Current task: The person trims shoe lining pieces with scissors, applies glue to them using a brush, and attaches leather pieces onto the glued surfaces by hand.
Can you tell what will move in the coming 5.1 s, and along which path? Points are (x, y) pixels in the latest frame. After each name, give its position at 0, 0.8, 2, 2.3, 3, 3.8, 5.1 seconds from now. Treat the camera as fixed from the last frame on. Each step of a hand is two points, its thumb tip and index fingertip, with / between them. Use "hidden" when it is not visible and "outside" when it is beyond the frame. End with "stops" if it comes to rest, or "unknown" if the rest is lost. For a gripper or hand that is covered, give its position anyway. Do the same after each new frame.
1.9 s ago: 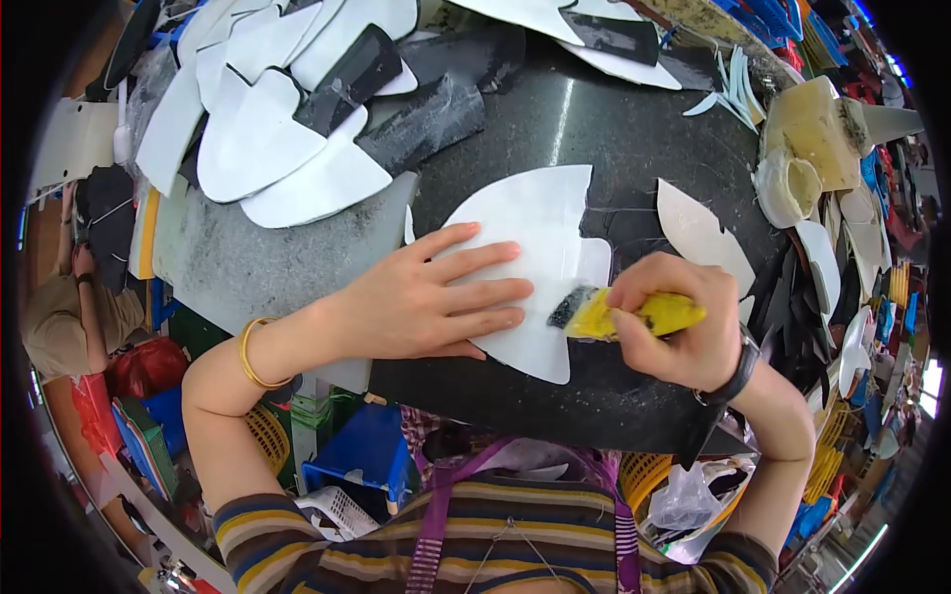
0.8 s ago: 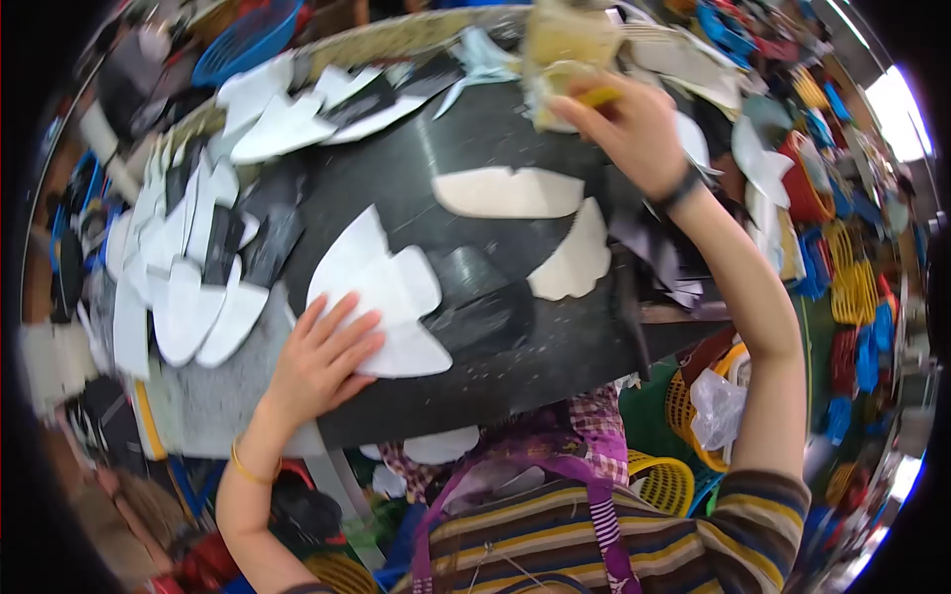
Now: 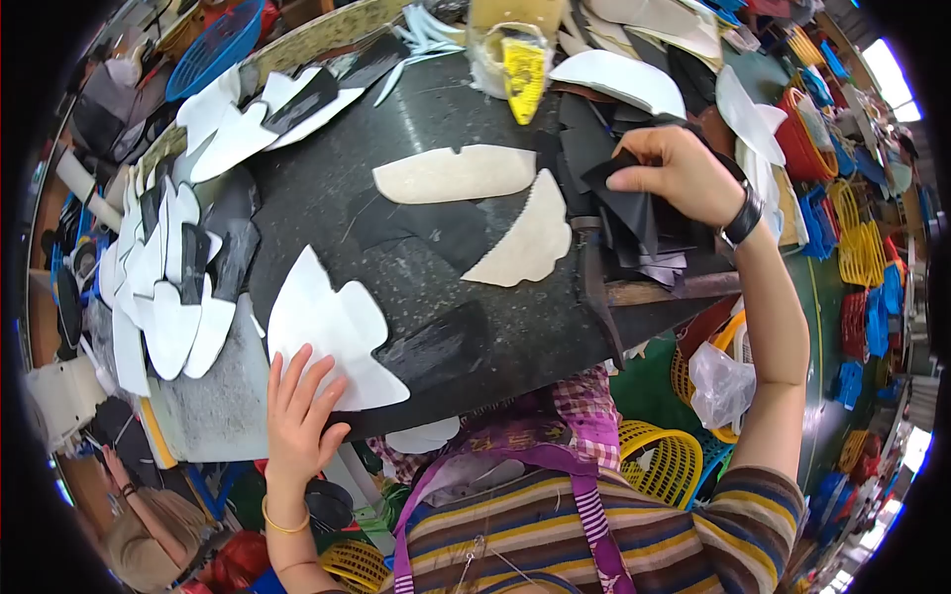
stack of black leather pieces: (639, 215) (632, 241) (642, 220) (609, 244) (574, 246) stops
rectangular black leather piece: hidden hidden hidden hidden (454, 379) (422, 355) (420, 366)
curved black leather piece: (453, 238) (453, 238) (453, 238) (453, 238) (453, 238) (453, 238) (397, 283)
left hand: (356, 421)/(344, 382) (596, 240)/(605, 220) (643, 280)/(659, 247) (624, 368)/(624, 321) (414, 366)/(413, 356) (393, 374)/(374, 385) (338, 321)/(332, 300)
right hand: (611, 188)/(642, 167) (644, 257)/(638, 207) (725, 221)/(717, 202) (647, 265)/(651, 246) (543, 336)/(523, 325) (477, 321)/(485, 287) (404, 299)/(422, 278)

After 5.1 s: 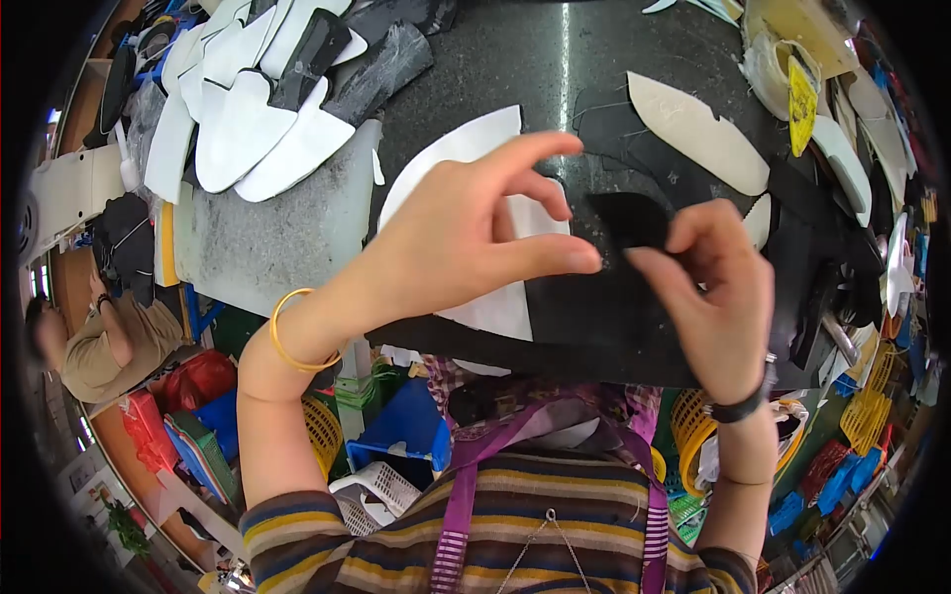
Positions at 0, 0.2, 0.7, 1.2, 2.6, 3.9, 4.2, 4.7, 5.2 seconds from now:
white shoe lining with black tab: (238, 131) (238, 131) (238, 131) (244, 153) (467, 245) stops
curved black leather piece: (632, 223) (553, 232) (551, 227) (549, 186) stops
rectangular black leather piece: hidden hidden hidden (775, 300) (607, 394) (584, 402) (588, 400) (587, 398) (613, 353)
left hand: (557, 233)/(550, 198) (528, 194)/(508, 204) (474, 162)/(449, 131) (257, 203)/(256, 171) (597, 342)/(617, 313) (500, 370)/(527, 352) (604, 325)/(632, 311) (427, 401)/(422, 382) (555, 349)/(538, 351)
right hand: (645, 252)/(679, 244) (586, 256)/(611, 245) (581, 283)/(575, 238) (795, 294)/(808, 283) (652, 387)/(660, 374) (652, 376)/(661, 363) (651, 377)/(660, 365) (654, 406)/(657, 394) (681, 335)/(694, 306)

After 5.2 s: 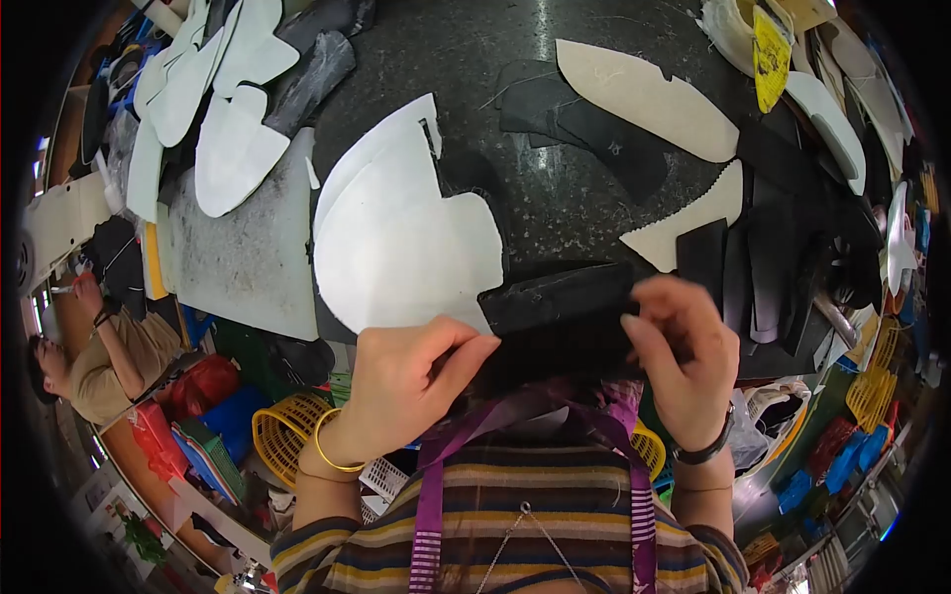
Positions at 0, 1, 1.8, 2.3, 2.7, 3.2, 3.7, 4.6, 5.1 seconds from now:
white shoe lining with black tab: (233, 150) (233, 150) (233, 150) (233, 150) (233, 150) (233, 150) (188, 195) (424, 251) (424, 251)
rectangular black leather piece: (562, 345) (565, 325) (559, 312) (559, 312) (559, 312) (559, 312) (559, 312) hidden hidden
curved black leather piece: (614, 148) (614, 148) (616, 137) (505, 255) (464, 268) (473, 244) (474, 186) stops
rectangular black leather piece: hidden hidden hidden hidden hidden hidden (764, 271) (585, 339) (580, 327)
left hand: (484, 344)/(468, 346) (490, 313)/(463, 313) (511, 189)/(479, 169) (487, 194)/(490, 202) (437, 220)/(410, 225) (369, 171)/(334, 139) (190, 260)/(180, 232) (508, 347)/(494, 348) (506, 332)/(488, 335)
right hand: (629, 326)/(643, 292) (615, 301)/(609, 270) (640, 165)/(660, 143) (560, 277)/(593, 261) (502, 296)/(517, 275) (516, 314)/(504, 265) (760, 289)/(791, 276) (645, 315)/(665, 282) (635, 296)/(669, 250)

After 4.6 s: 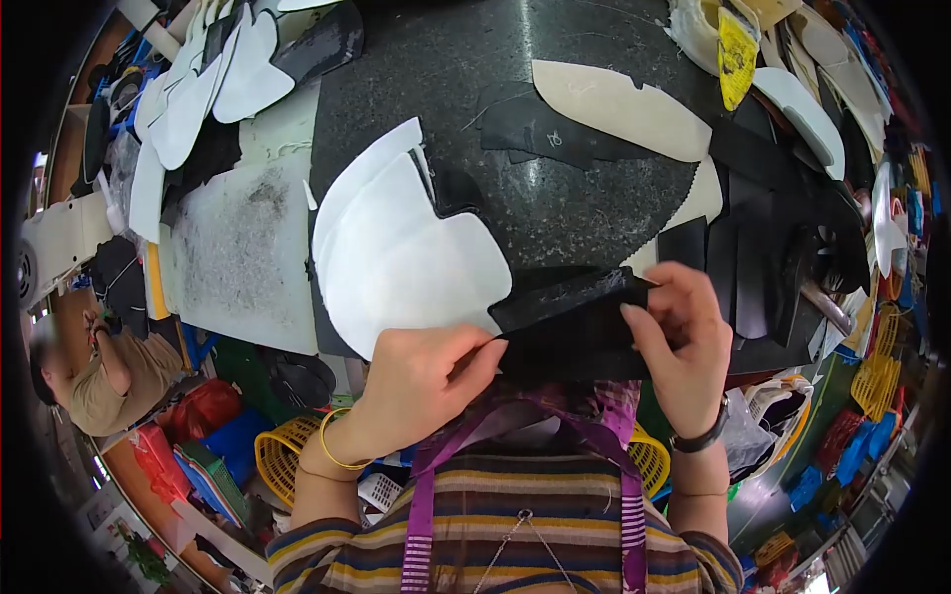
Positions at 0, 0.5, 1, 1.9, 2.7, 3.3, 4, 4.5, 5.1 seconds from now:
white shoe lining with black tab: (248, 71) (248, 71) (248, 71) (248, 71) (248, 71) (248, 71) (416, 300) stops
rectangular black leather piece: (572, 342) (567, 331) (556, 331) (573, 287) stops
curved black leather piece: (554, 137) (554, 137) (554, 137) (539, 122) (468, 286) (468, 215) stops
rectangular black leather piece: hidden hidden hidden hidden hidden hidden (755, 279) (691, 345) (577, 433)
left hand: (497, 350)/(483, 352) (495, 337)/(477, 340) (496, 332)/(469, 336) (512, 108)/(503, 83) (450, 231)/(462, 185) (269, 116)/(275, 69) (409, 384)/(410, 356) (574, 403)/(553, 283) (517, 425)/(522, 407)
right hand: (627, 314)/(644, 281) (617, 297)/(648, 251) (602, 312)/(596, 294) (568, 132)/(568, 104) (504, 297)/(510, 273) (544, 328)/(530, 290) (776, 276)/(797, 257) (725, 335)/(734, 320) (730, 463)/(722, 326)

